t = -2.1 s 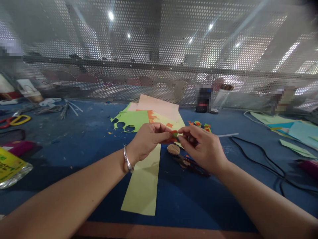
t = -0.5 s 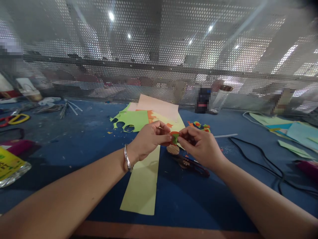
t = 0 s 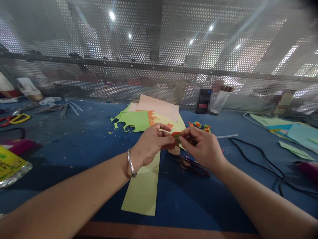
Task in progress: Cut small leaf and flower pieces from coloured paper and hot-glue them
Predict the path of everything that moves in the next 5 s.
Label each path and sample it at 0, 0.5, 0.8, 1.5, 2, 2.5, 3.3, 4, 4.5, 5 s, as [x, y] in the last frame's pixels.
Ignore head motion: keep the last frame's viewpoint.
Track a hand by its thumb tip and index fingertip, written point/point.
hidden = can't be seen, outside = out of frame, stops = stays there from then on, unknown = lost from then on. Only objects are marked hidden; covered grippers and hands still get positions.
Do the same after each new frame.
small orange and green paper flower piece: [176, 136] [173, 137] [174, 137] [175, 136] [158, 120] [156, 120] [159, 121] [160, 121] [160, 121] [163, 123]
dark blue hot glue gun: hidden [188, 156] [189, 151] [191, 142] [192, 138] [194, 140] [230, 98] [256, 91] [210, 121] [197, 128]
left hand: [180, 139]/[170, 131] [179, 139]/[167, 131] [176, 140]/[171, 132] [175, 136]/[176, 135] [159, 121]/[156, 118] [156, 121]/[154, 118] [159, 123]/[156, 120] [161, 124]/[158, 121] [160, 123]/[158, 120] [163, 124]/[162, 122]
right hand: [180, 139]/[180, 140] [180, 138]/[179, 142] [180, 136]/[180, 143] [178, 135]/[179, 141] [193, 139]/[201, 143] [196, 149]/[200, 146] [233, 103]/[222, 106] [255, 90]/[244, 96] [196, 125]/[198, 134] [187, 133]/[185, 134]

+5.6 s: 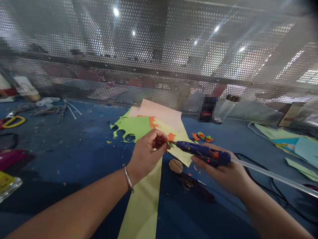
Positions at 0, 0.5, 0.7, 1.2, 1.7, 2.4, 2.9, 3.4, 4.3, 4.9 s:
small orange and green paper flower piece: [168, 144] [169, 144] [169, 143] [169, 139] [167, 138] [167, 142] [166, 141] [170, 145] [177, 153] [176, 155]
dark blue hot glue gun: [205, 153] [205, 153] [205, 153] [205, 152] [202, 147] [198, 151] [198, 159] [205, 162] hidden hidden
left hand: [170, 145]/[168, 141] [169, 144]/[167, 141] [169, 144]/[167, 141] [170, 143]/[166, 137] [170, 141]/[163, 134] [171, 144]/[164, 139] [170, 143]/[163, 138] [173, 147]/[166, 142] [184, 159]/[173, 153] [181, 159]/[174, 151]
right hand: [194, 157]/[192, 154] [193, 156]/[197, 160] [193, 156]/[198, 161] [194, 156]/[192, 155] [193, 150]/[199, 162] [192, 151]/[195, 162] [192, 162]/[200, 177] [199, 160]/[208, 176] [182, 158]/[182, 154] [183, 160]/[181, 162]

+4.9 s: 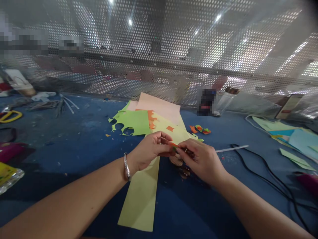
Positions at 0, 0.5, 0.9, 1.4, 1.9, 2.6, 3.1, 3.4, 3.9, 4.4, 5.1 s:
small orange and green paper flower piece: [173, 145] [175, 147] [176, 148] [176, 147] [177, 146] [177, 147] [176, 148] [175, 148] [176, 150] [177, 151] [177, 153]
left hand: [177, 148]/[171, 141] [177, 148]/[173, 143] [178, 148]/[175, 146] [179, 147]/[176, 143] [178, 143]/[174, 143] [178, 143]/[175, 140] [177, 144]/[176, 139] [177, 145]/[176, 139] [176, 148]/[178, 143] [176, 149]/[179, 143] [178, 151]/[179, 146]

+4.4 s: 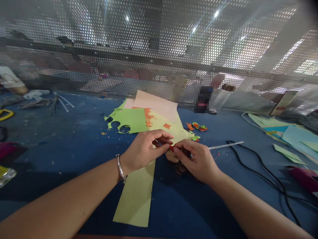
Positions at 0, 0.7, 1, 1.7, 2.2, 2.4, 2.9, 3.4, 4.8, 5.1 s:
small orange and green paper flower piece: [171, 148] [172, 150] [171, 151] [169, 151] [166, 148] [166, 149] [166, 139] [159, 134] [162, 138] [165, 141]
dark blue hot glue gun: hidden hidden hidden hidden hidden hidden [198, 159] [199, 157] [249, 116] [256, 122]
left hand: [171, 146]/[174, 140] [173, 148]/[173, 143] [173, 150]/[175, 145] [168, 150]/[169, 144] [166, 143]/[167, 142] [168, 147]/[167, 140] [163, 137]/[159, 135] [156, 132]/[155, 128] [162, 136]/[159, 130] [166, 140]/[161, 134]
right hand: [176, 149]/[175, 154] [176, 150]/[176, 154] [176, 151]/[176, 156] [174, 156]/[170, 155] [174, 156]/[173, 157] [174, 156]/[174, 158] [189, 150]/[192, 152] [201, 157]/[208, 160] [247, 122]/[237, 124] [248, 124]/[248, 127]

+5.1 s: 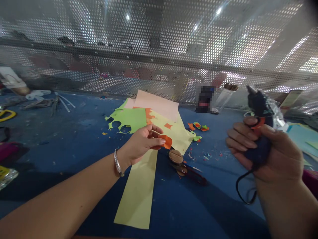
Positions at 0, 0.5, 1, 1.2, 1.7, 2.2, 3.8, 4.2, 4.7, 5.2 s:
small orange and green paper flower piece: [166, 141] [167, 142] [164, 144] [166, 146] [165, 147] [166, 148] [169, 141] [169, 141] [170, 142] [175, 146]
dark blue hot glue gun: [262, 123] [204, 144] [200, 149] [196, 152] [193, 155] [194, 155] [217, 130] [209, 135] [205, 138] [205, 138]
left hand: [167, 141]/[162, 134] [167, 142]/[162, 139] [165, 142]/[161, 141] [167, 144]/[162, 143] [163, 146]/[162, 145] [162, 146]/[162, 145] [165, 138]/[163, 138] [165, 138]/[162, 138] [167, 140]/[164, 140] [176, 145]/[170, 145]
right hand: [253, 125]/[252, 127] [193, 151]/[191, 148] [189, 154]/[195, 156] [187, 156]/[194, 159] [187, 158]/[194, 163] [188, 157]/[195, 162] [212, 131]/[213, 135] [209, 136]/[208, 138] [208, 136]/[210, 136] [180, 150]/[180, 152]

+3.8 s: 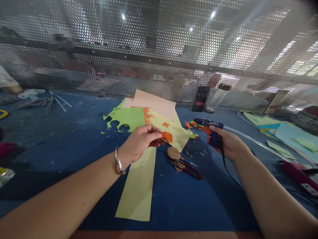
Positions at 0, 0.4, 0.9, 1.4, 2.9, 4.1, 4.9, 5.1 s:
small orange and green paper flower piece: [167, 137] [167, 137] [168, 138] [172, 141] [187, 154] stops
dark blue hot glue gun: [211, 127] [204, 132] [200, 134] stops
dark-handled scissors: [187, 166] [187, 166] [187, 166] [187, 166] [187, 166] [190, 164] [194, 141] [192, 142]
left hand: [164, 135]/[161, 135] [163, 135]/[160, 135] [165, 137]/[163, 137] [174, 141]/[168, 142] [152, 142]/[145, 135] [157, 151]/[148, 139] [156, 139]/[147, 129] [157, 140]/[150, 133]
right hand: [207, 129]/[208, 133] [204, 134]/[204, 135] [203, 133]/[205, 134] [177, 146]/[177, 148] [187, 150]/[196, 156] [193, 168]/[196, 170] [192, 141]/[195, 142] [189, 141]/[193, 143]

